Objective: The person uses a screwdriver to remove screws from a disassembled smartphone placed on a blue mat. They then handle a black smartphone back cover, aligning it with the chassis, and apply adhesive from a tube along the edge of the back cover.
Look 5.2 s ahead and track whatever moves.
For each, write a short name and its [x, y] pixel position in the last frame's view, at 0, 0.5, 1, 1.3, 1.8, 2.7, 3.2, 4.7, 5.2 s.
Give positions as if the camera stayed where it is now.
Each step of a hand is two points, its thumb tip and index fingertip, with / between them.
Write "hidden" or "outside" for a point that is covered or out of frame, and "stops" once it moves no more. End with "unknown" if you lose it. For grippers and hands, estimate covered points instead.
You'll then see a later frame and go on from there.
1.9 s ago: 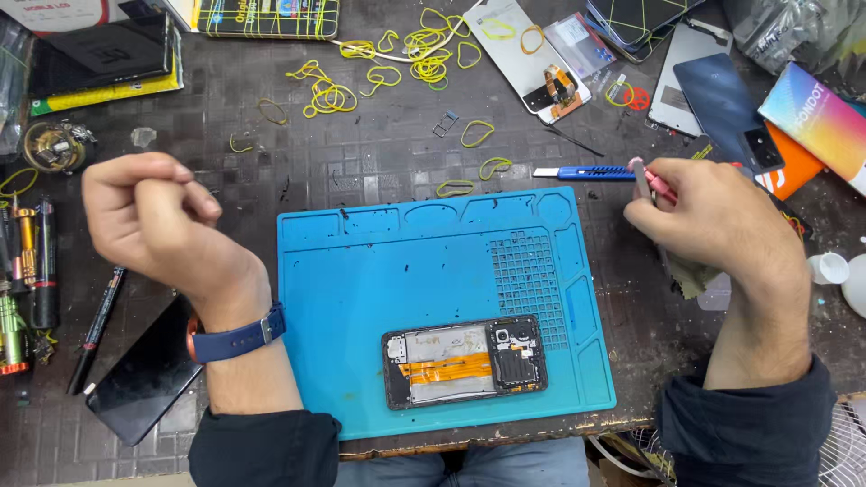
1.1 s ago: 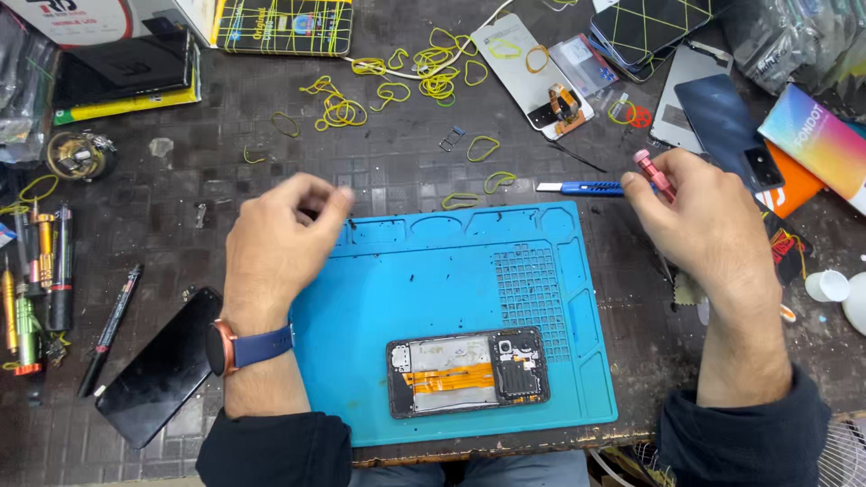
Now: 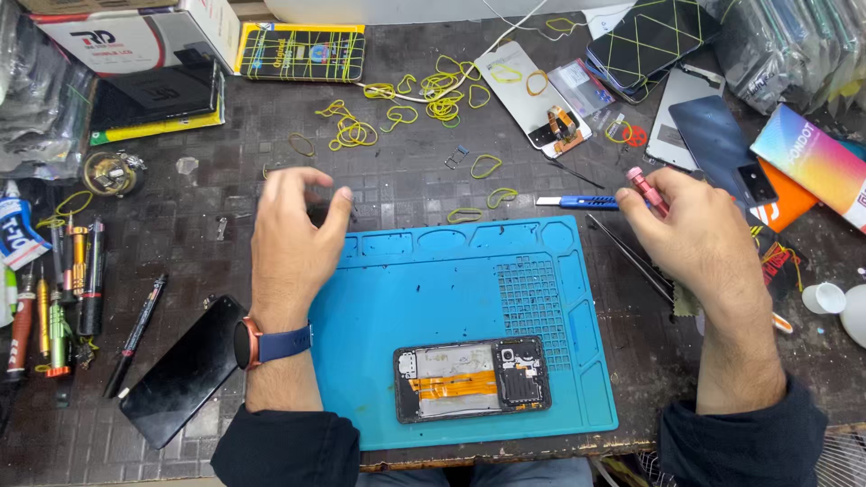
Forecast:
pink precision screwdriver: [651, 195] [641, 195] [639, 196] [642, 197] [643, 198] [650, 198] [651, 196] [546, 265] [541, 262]
left hand: [345, 193]/[324, 186] [195, 146]/[153, 87] [202, 144]/[169, 95] [243, 137]/[182, 57] [253, 139]/[190, 93] [252, 136]/[191, 94] [250, 135]/[186, 91] [407, 346]/[411, 322] [396, 351]/[400, 343]
right hand: [624, 196]/[647, 199] [617, 198]/[642, 204] [615, 201]/[640, 210] [615, 200]/[639, 201] [615, 202]/[639, 200] [622, 202]/[643, 200] [624, 200]/[645, 200] [536, 276]/[542, 262] [537, 276]/[547, 259]

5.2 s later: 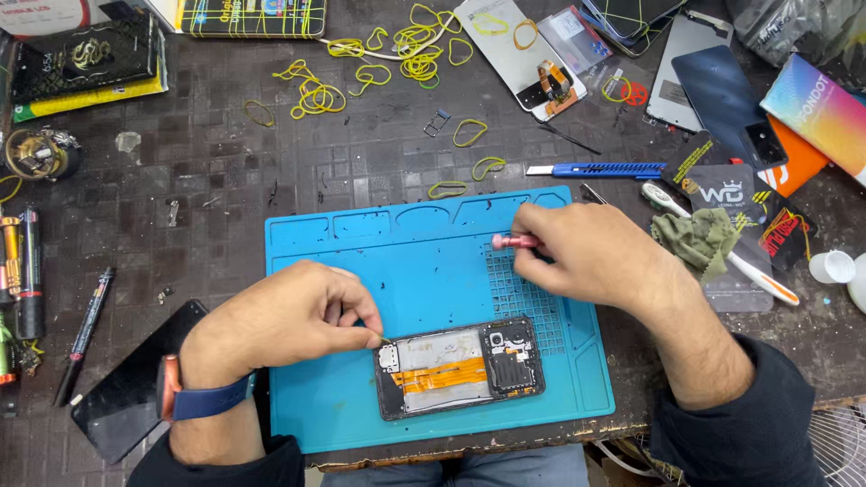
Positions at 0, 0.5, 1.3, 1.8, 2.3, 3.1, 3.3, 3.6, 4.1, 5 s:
pink precision screwdriver: [522, 242] [732, 123] [697, 153] [656, 153] [723, 128] [553, 188] [533, 172] hidden hidden hidden
metal tweezers: [593, 193] [593, 193] [668, 150] [638, 198] [603, 190] stops
small SIM card tray: [437, 123] [437, 123] [437, 123] [437, 123] [437, 123] [437, 123] [437, 123] [437, 123] [437, 123] [447, 172]
left hand: [372, 345]/[376, 335] [264, 181]/[255, 180] [286, 191]/[277, 187] [285, 193]/[277, 189] [278, 186]/[267, 185] [262, 184]/[255, 186] [281, 188]/[273, 187] [429, 302]/[419, 268] [456, 429]/[445, 331] [437, 421]/[473, 323]
right hand: [519, 257]/[529, 239] [699, 115]/[714, 123] [668, 181]/[696, 179] [627, 194]/[645, 167] [685, 121]/[702, 134] [555, 202]/[548, 175] [545, 178]/[547, 152] [473, 161]/[464, 130] [474, 161]/[463, 110] [455, 184]/[440, 169]

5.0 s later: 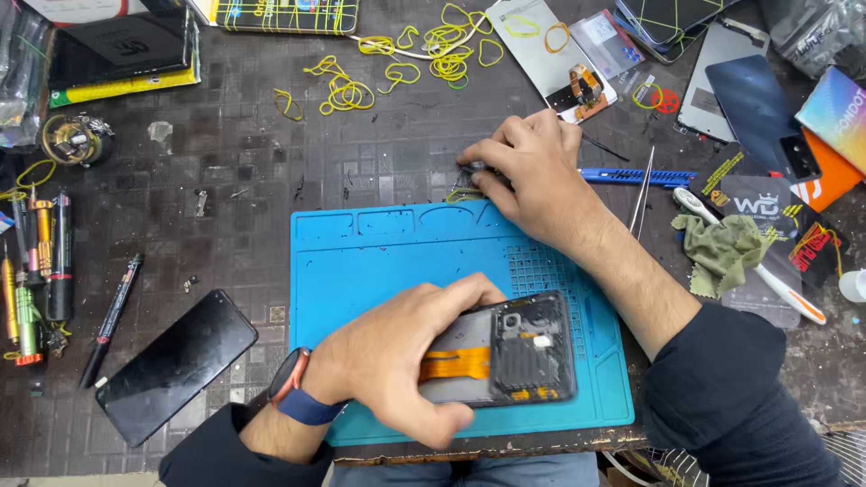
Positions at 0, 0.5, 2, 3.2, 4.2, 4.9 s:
pink precision screwdriver: hidden hidden outside [595, 198] [581, 207] [568, 211]
opened phone chassis with orange flex cable: [484, 354] [459, 333] [478, 375] [478, 362] [487, 350] [487, 350]
small SIM card tray: [474, 168] [482, 171] hidden [491, 181] stops
left hand: [459, 418]/[497, 321] [442, 327]/[513, 341] [499, 332]/[505, 329] [493, 325]/[492, 318] [471, 301]/[480, 283] [456, 305]/[462, 276]
right hand: [481, 180]/[467, 165] [476, 186]/[468, 173] outside [649, 136]/[623, 167] [570, 212]/[609, 164] [558, 219]/[584, 161]

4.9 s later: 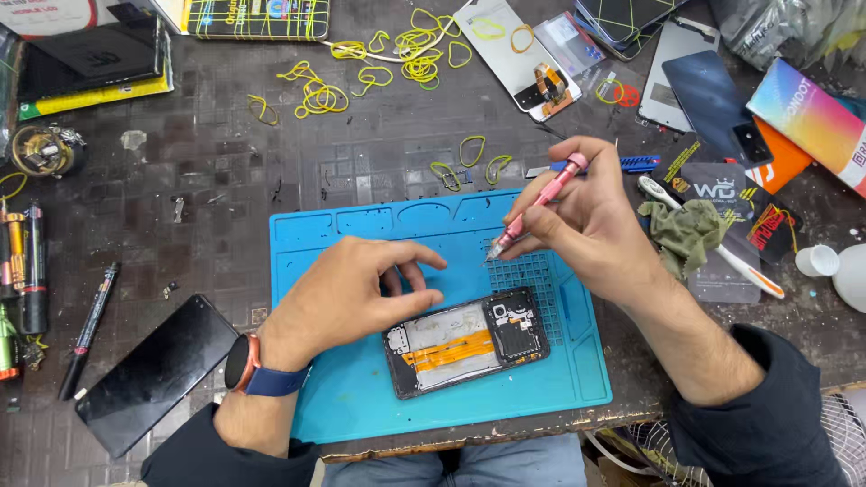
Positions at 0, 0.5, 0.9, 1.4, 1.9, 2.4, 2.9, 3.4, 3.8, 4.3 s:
pink precision screwdriver: [539, 204] [479, 272] [441, 325] [438, 337] [440, 336] [439, 339] [441, 340] [424, 383] hidden hidden
left hand: [436, 300]/[441, 272] [429, 325]/[439, 303] [430, 316]/[438, 296] [422, 316]/[439, 294] [429, 316]/[439, 298] [429, 316]/[437, 301] [428, 318]/[438, 300] [429, 324]/[439, 304] [436, 326]/[446, 308] [435, 327]/[443, 311]
right hand: [529, 212]/[551, 156] [465, 298]/[479, 223] [426, 348]/[445, 289] [424, 363]/[438, 302] [428, 357]/[449, 313] [429, 358]/[450, 316] [430, 359]/[448, 310] [426, 400]/[436, 376] [410, 428]/[388, 411] [381, 401]/[374, 392]

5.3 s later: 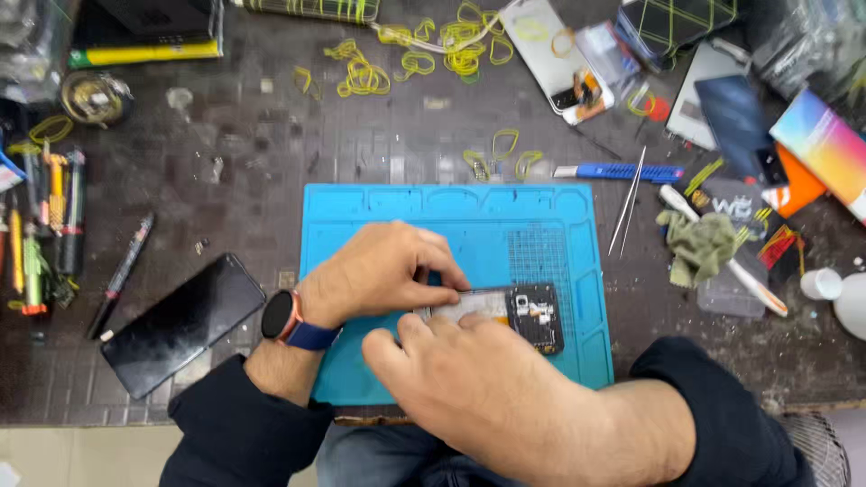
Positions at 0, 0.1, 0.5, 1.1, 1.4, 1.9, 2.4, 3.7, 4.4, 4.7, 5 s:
opened phone chassis with orange flex cable: [490, 310] [487, 307] [486, 297] [486, 300] [486, 303] [497, 292] [482, 293] stops
left hand: [450, 304]/[459, 292] [447, 300]/[458, 288] [454, 297]/[465, 287] [455, 300]/[464, 288] [453, 299]/[464, 286] [452, 300]/[463, 285] [438, 292]/[445, 275] [251, 429]/[257, 421] [242, 382]/[253, 385] [224, 302]/[238, 307] [154, 153]/[174, 165]
right hand: [422, 379]/[422, 364] [423, 375]/[424, 362] [435, 366]/[437, 355] [388, 390]/[425, 360] [409, 409]/[394, 395] [437, 374]/[427, 351] [448, 377]/[430, 349] [438, 370]/[424, 357] [435, 395]/[425, 372] [436, 376]/[424, 355] [439, 367]/[429, 345]

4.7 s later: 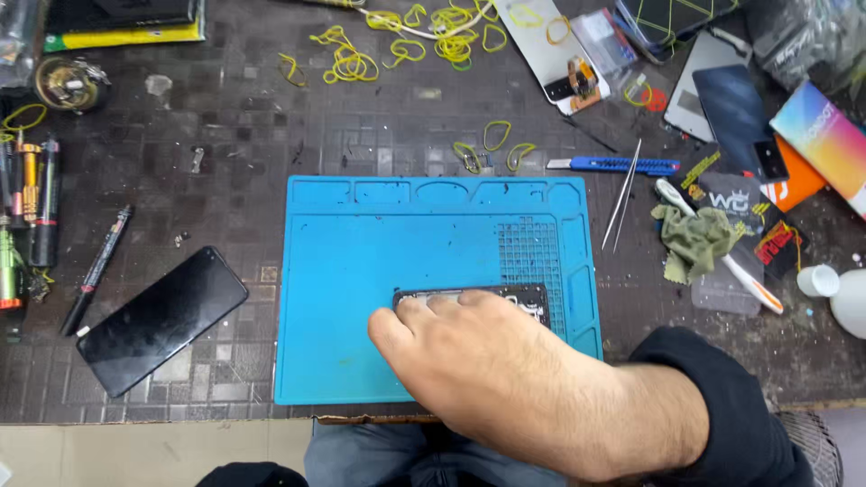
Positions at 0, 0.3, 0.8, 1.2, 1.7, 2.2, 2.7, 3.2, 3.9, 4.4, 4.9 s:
pink precision screwdriver: hidden hidden hidden hidden hidden hidden hidden hidden hidden [595, 103] [569, 103]
left hand: [214, 284]/[229, 290] [148, 125]/[169, 138] [453, 117]/[460, 117] [481, 155]/[491, 150] [480, 158]/[491, 155] [484, 164]/[496, 162] [486, 162]/[498, 160] [485, 163]/[497, 163] [485, 167]/[495, 165] [468, 131]/[473, 124] [511, 221]/[505, 210]
right hand: [430, 365]/[419, 344] [433, 356]/[424, 334] [419, 351]/[415, 329] [385, 373]/[416, 336] [427, 371]/[425, 340] [427, 362]/[440, 336] [424, 361]/[433, 339] [430, 359]/[435, 341] [398, 374]/[438, 352] [665, 85]/[662, 99] [590, 105]/[602, 110]

